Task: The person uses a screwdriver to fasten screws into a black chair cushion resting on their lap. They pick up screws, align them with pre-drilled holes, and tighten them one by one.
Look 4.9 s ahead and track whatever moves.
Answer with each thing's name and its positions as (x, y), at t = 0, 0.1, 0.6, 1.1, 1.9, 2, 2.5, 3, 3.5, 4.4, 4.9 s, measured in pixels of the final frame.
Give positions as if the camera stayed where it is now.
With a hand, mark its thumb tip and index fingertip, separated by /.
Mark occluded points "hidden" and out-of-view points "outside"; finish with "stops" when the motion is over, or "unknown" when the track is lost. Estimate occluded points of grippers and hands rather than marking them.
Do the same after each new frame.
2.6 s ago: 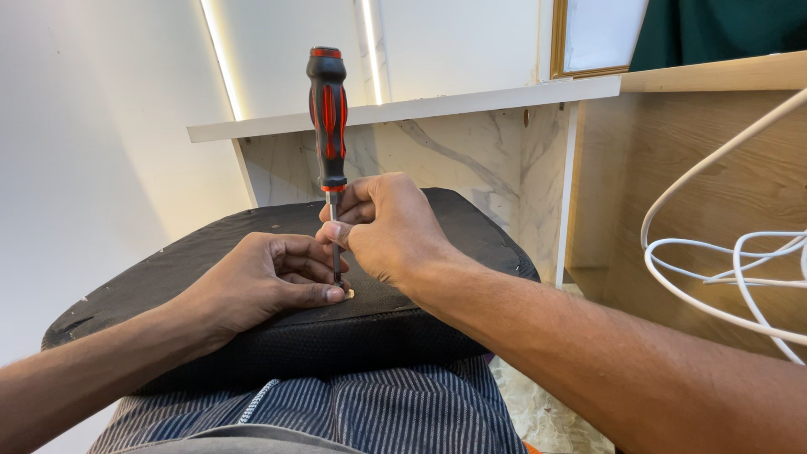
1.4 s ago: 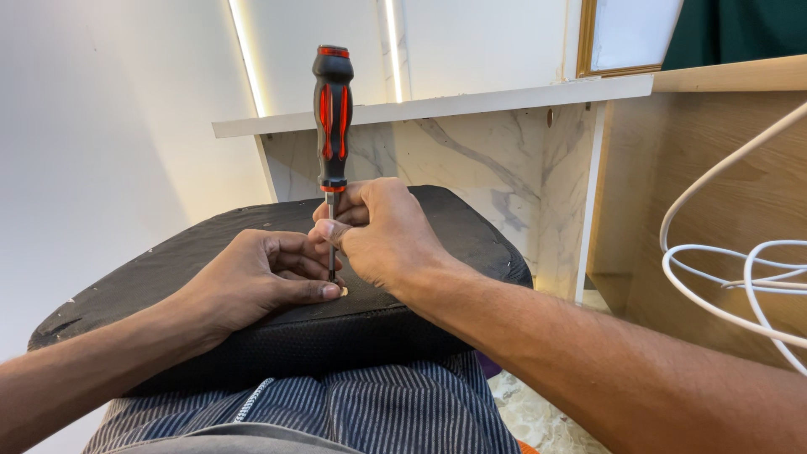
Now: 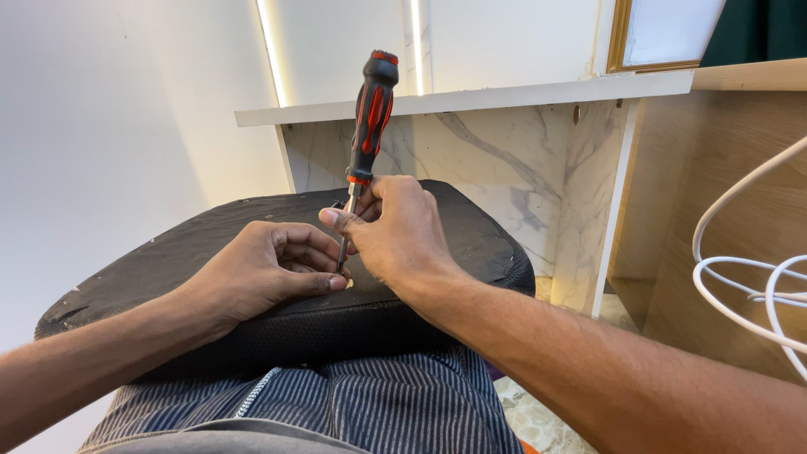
red and black screwdriver: (362, 164) (353, 162) (331, 158) (325, 159) (334, 158) (334, 157) (357, 159) (358, 159) (342, 159) (347, 162) (330, 162)
right hand: (326, 217)/(348, 229) (332, 212)/(338, 218) (321, 221)/(340, 219) (325, 223)/(333, 215) (327, 222)/(339, 219) (325, 221)/(341, 218) (341, 217)/(341, 210) (334, 216)/(335, 211) (315, 223)/(335, 221) (333, 217)/(328, 211) (322, 216)/(314, 216)

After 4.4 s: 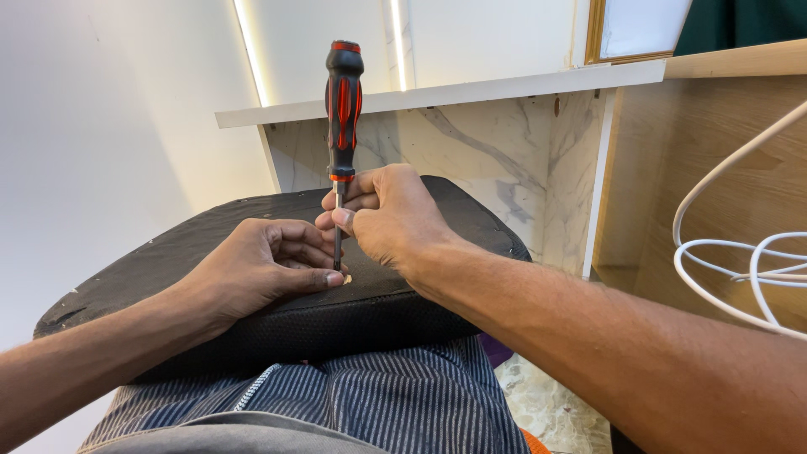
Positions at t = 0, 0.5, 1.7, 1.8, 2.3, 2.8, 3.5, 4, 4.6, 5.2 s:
red and black screwdriver: (342, 156) (325, 157) (350, 161) (351, 161) (340, 160) (341, 161) (346, 162) (341, 161) (343, 161) (336, 164)
right hand: (330, 211)/(326, 206) (320, 210)/(312, 211) (329, 222)/(336, 221) (329, 218)/(326, 217) (324, 219)/(334, 221) (332, 225)/(343, 220) (331, 219)/(340, 218) (331, 227)/(344, 220) (324, 223)/(330, 221) (333, 220)/(326, 221)

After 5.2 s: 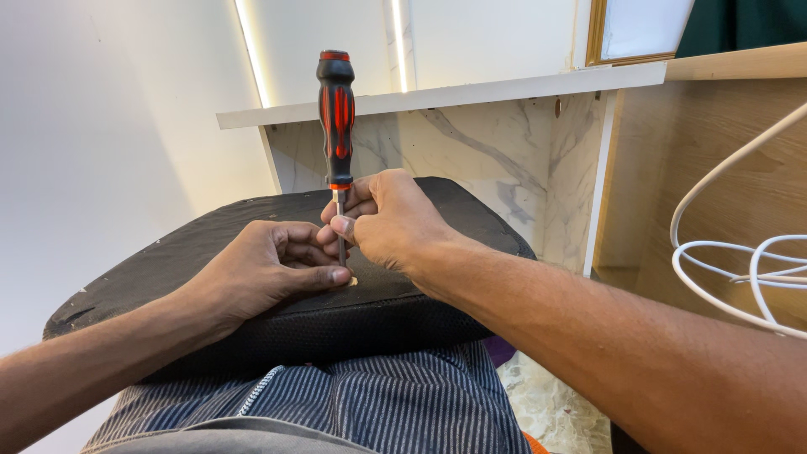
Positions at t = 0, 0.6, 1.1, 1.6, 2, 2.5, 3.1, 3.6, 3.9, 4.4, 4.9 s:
red and black screwdriver: (338, 164) (347, 167) (331, 168) (334, 165) (326, 167) (341, 166) (340, 167) (327, 167) (319, 170) (329, 170) (326, 167)
left hand: (343, 275)/(341, 264) (347, 260)/(343, 240) (339, 254)/(341, 222) (346, 264)/(339, 266) (336, 259)/(349, 263) (345, 260)/(344, 239) (341, 264)/(346, 263) (347, 257)/(349, 268) (346, 255)/(355, 278) (342, 253)/(353, 266) (344, 253)/(342, 258)
right hand: (335, 220)/(328, 221) (321, 223)/(348, 230) (334, 213)/(325, 212) (322, 215)/(335, 209) (331, 216)/(313, 204) (331, 222)/(359, 193) (336, 160)/(330, 153) (297, 172)/(324, 169) (318, 179)/(310, 165) (318, 159)/(316, 172) (297, 181)/(327, 167)

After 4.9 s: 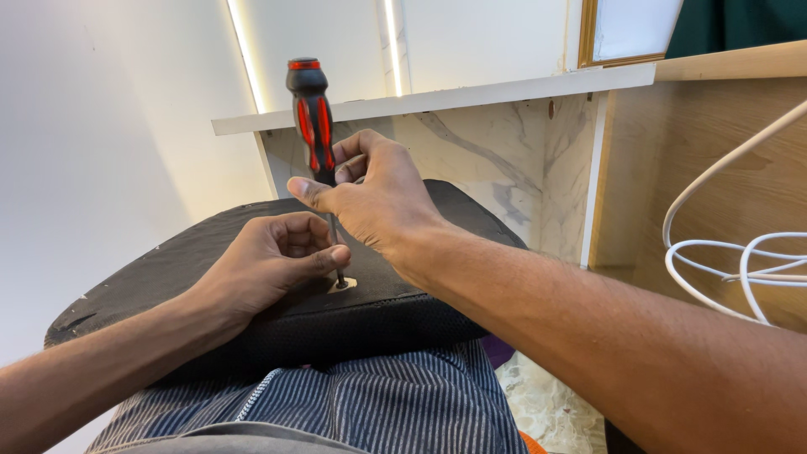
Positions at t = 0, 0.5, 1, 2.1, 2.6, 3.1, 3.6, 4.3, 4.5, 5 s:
red and black screwdriver: (323, 170) (302, 174) (310, 173) (334, 177) (328, 175) (344, 177) (321, 178) stops
right hand: (294, 185)/(323, 170) (302, 176)/(290, 179) (290, 185)/(302, 188) (303, 193)/(344, 185) (312, 179)/(315, 162) (292, 173)/(322, 169) (303, 173)/(307, 169) (312, 188)/(328, 173) (312, 184)/(326, 169) (299, 191)/(320, 183)

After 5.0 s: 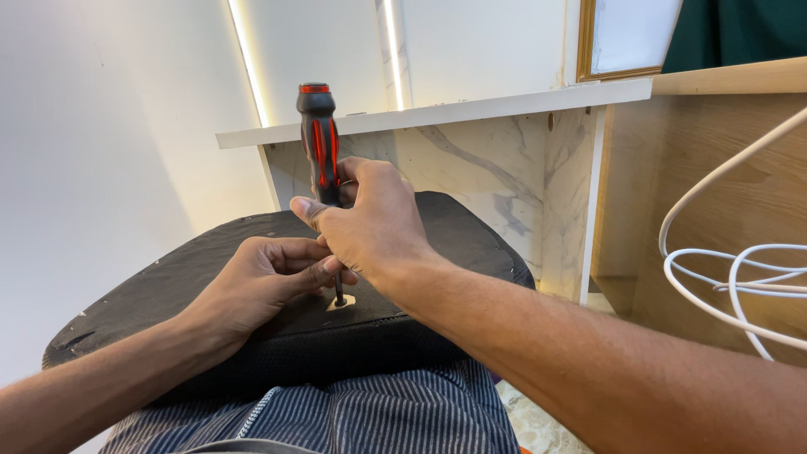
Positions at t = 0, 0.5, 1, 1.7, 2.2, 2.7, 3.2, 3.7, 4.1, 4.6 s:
red and black screwdriver: (328, 192) (332, 190) (327, 191) (339, 191) (334, 193) (360, 140) (379, 220) (381, 260) (392, 265) (362, 267)
left hand: (333, 262)/(347, 272) (335, 259)/(352, 277) (331, 261)/(349, 275) (342, 267)/(353, 274) (342, 273)/(351, 277) (333, 261)/(342, 258) (351, 249)/(340, 225) (357, 243)/(353, 227) (371, 238)/(366, 235) (360, 222)/(360, 209)
right hand: (303, 203)/(323, 195) (310, 190)/(320, 195) (319, 196)/(307, 182) (329, 193)/(337, 188) (316, 200)/(337, 196) (345, 148)/(358, 150) (359, 237)/(371, 223) (386, 276)/(369, 251) (406, 282)/(385, 252) (380, 281)/(359, 252)

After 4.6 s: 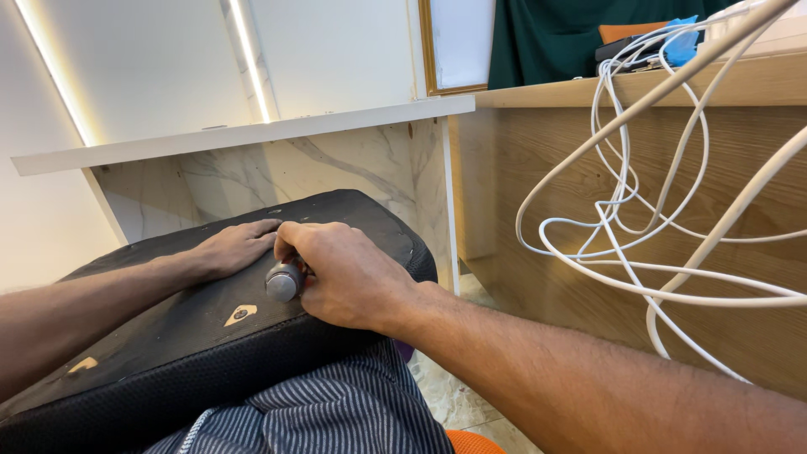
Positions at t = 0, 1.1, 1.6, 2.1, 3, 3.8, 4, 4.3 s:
red and black screwdriver: (290, 272) (291, 270) (288, 267) (287, 273) (292, 275) (287, 282) (287, 281) (281, 252)
dark metal screw: hidden hidden (101, 338) (124, 339) (134, 323) (133, 329) stops
left hand: (278, 235)/(276, 222) (199, 289)/(230, 262) (110, 314)/(125, 313) (105, 328)/(116, 313) (139, 326)/(138, 298) (135, 331)/(139, 306) (130, 328)/(140, 300) (134, 331)/(140, 298)
right hand: (308, 284)/(285, 259) (311, 283)/(288, 261) (308, 277)/(286, 262) (296, 286)/(288, 273) (299, 292)/(300, 274) (299, 300)/(287, 286) (299, 299)/(288, 284) (262, 267)/(275, 261)

